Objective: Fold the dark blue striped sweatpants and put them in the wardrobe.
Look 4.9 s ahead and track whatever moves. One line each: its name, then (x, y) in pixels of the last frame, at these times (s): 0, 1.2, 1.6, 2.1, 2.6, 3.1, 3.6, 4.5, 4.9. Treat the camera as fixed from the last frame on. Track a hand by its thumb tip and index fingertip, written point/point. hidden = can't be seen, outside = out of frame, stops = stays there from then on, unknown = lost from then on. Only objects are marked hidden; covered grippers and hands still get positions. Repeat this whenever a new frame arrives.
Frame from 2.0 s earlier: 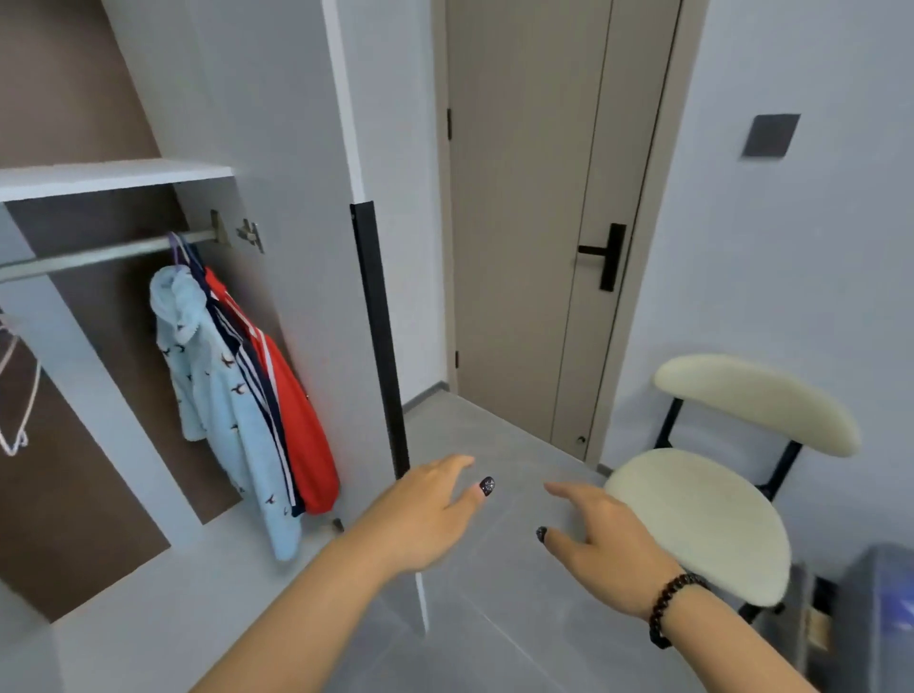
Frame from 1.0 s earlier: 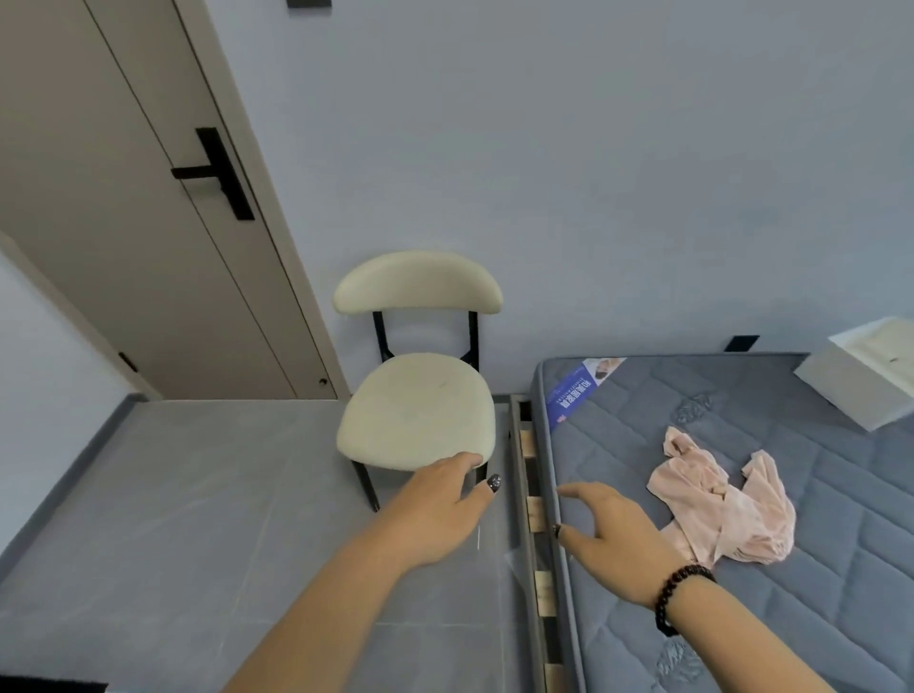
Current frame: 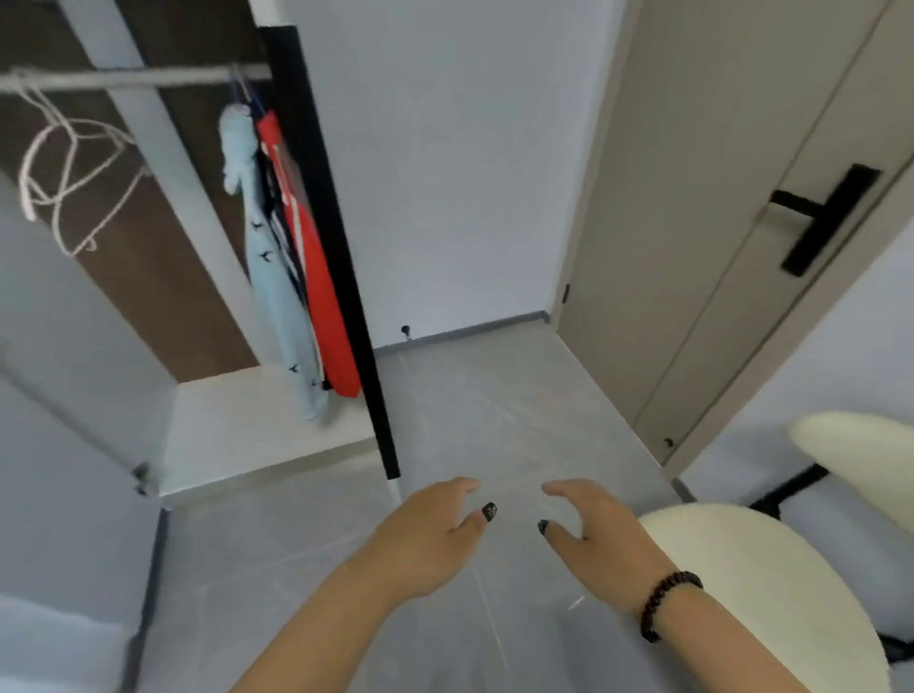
right hand: (539, 513)/(537, 476) outside unknown

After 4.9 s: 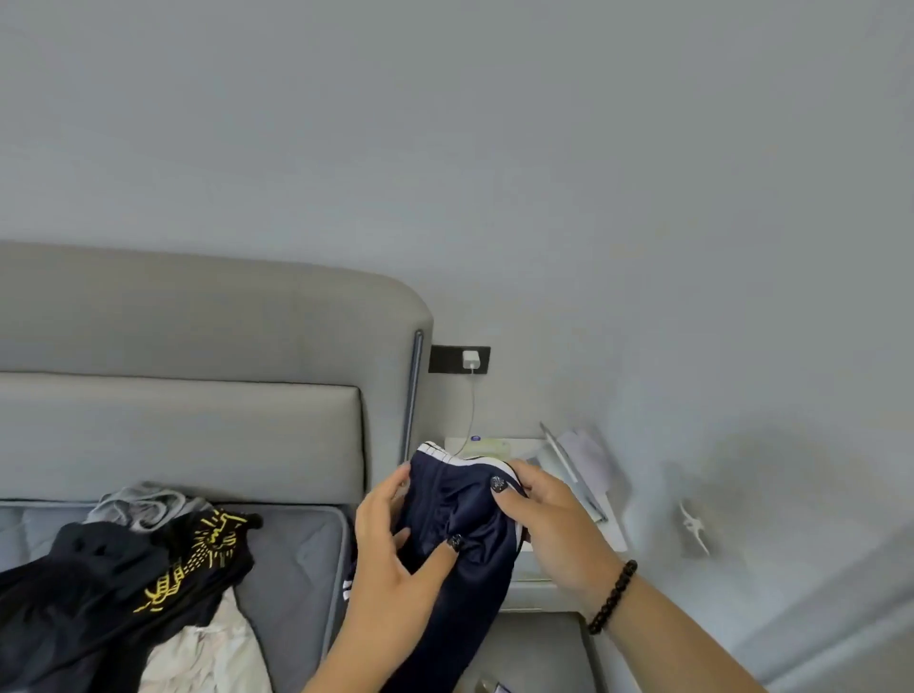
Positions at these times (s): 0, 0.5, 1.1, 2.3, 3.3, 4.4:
dark blue sweatpants with white stripes: (460, 557) outside outside hidden hidden hidden
left hand: (453, 541)/(419, 469) outside/(709, 629) outside unknown
right hand: (495, 487)/(472, 479) outside unknown

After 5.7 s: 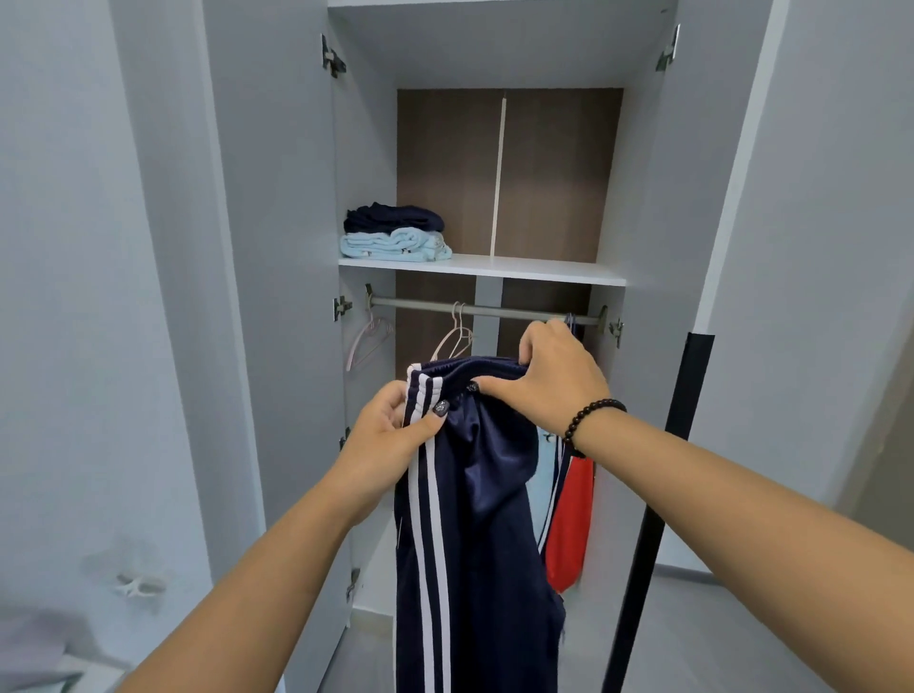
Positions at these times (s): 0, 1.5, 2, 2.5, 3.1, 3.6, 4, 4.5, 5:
dark blue sweatpants with white stripes: (476, 536) (257, 540) (282, 632) outside outside outside outside outside outside
left hand: (440, 412)/(444, 394) (276, 616)/(215, 597) outside/(244, 648) outside outside outside outside outside outside

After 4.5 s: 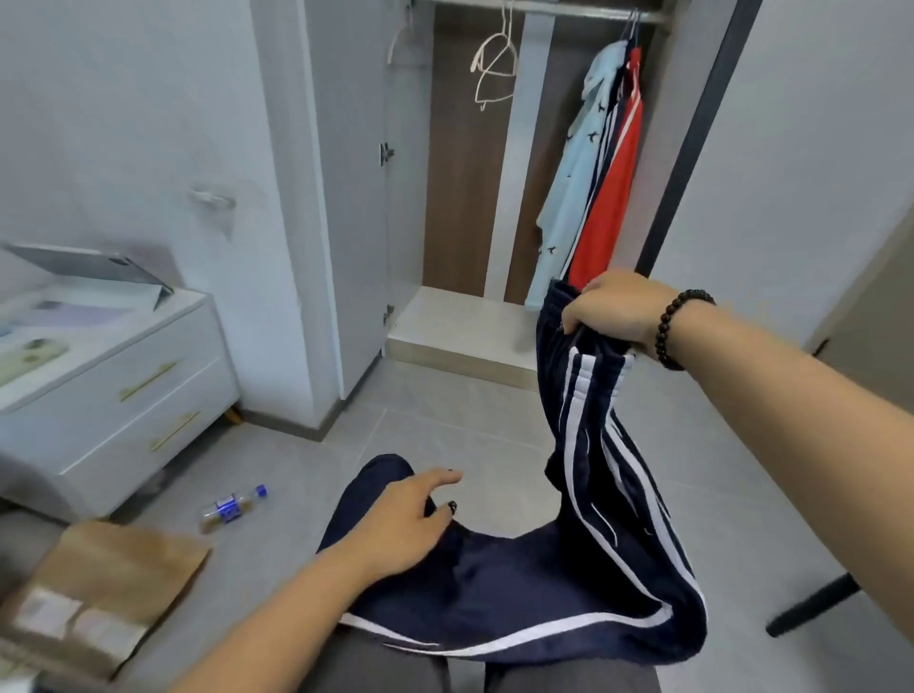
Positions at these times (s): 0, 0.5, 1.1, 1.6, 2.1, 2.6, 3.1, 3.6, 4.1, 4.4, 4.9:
dark blue sweatpants with white stripes: (557, 572) (358, 580) (345, 559) (371, 503) (501, 506) (521, 565) (523, 578) (531, 579) (517, 577) (508, 576) (516, 581)
left hand: (450, 506)/(463, 471) (312, 535)/(327, 524) (328, 543)/(341, 561) (334, 429)/(344, 436) (480, 432)/(519, 451) (540, 521)/(519, 473) (532, 546)/(543, 491) (509, 565)/(560, 494) (513, 576)/(536, 488) (495, 563)/(536, 504) (524, 570)/(526, 493)
right hand: (569, 329)/(588, 321) (339, 462)/(346, 455) (337, 463)/(352, 444) (417, 458)/(410, 444) (525, 464)/(516, 443) (534, 496)/(515, 477) (519, 510)/(512, 497) (546, 507)/(538, 514) (521, 486)/(514, 488) (507, 530)/(513, 491) (504, 490)/(505, 486)

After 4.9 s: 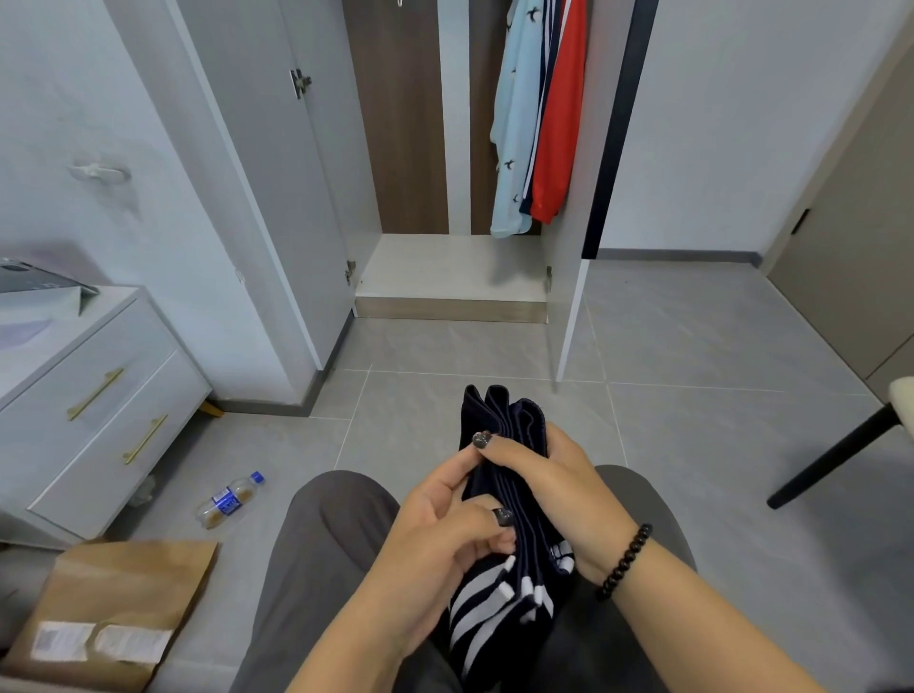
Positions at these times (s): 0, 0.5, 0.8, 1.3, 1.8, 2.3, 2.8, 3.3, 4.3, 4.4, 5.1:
dark blue sweatpants with white stripes: (507, 543) (464, 432) (390, 316) (345, 294) (480, 519) (499, 514) (491, 516) (484, 510) (409, 571) (391, 579) (339, 576)
left hand: (512, 533)/(506, 443) (504, 469)/(426, 375) (413, 346)/(324, 294) (387, 357)/(380, 312) (600, 614)/(582, 566) (409, 439)/(389, 428) (333, 529)/(353, 543) (305, 479)/(319, 458) (376, 451)/(391, 455) (354, 460)/(367, 474) (252, 539)/(216, 498)
right hand: (478, 447)/(483, 439) (474, 327)/(481, 319) (375, 225)/(388, 206) (465, 170)/(478, 159) (618, 452)/(631, 463) (613, 471)/(626, 486) (602, 473)/(612, 496) (624, 421)/(637, 435) (419, 495)/(392, 438) (390, 526)/(361, 456) (400, 602)/(371, 522)

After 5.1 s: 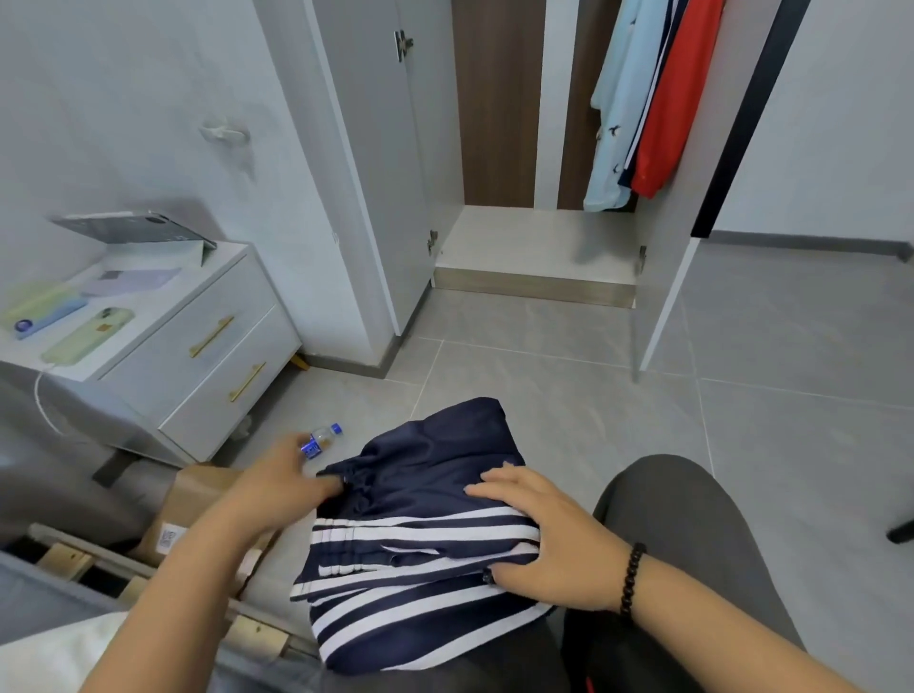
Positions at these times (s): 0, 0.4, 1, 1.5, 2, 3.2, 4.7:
dark blue sweatpants with white stripes: (424, 529) (433, 539) (440, 528) (420, 526) (430, 524) (537, 327) outside
left hand: (346, 481)/(315, 439) (483, 414)/(461, 416) (440, 420)/(436, 382) (398, 512)/(370, 461) (366, 536)/(391, 544) (489, 311)/(481, 299) outside
right hand: (485, 564)/(460, 483) (515, 535)/(493, 485) (505, 564)/(495, 520) (415, 501)/(400, 457) (470, 462)/(483, 441) (573, 322)/(571, 306) outside

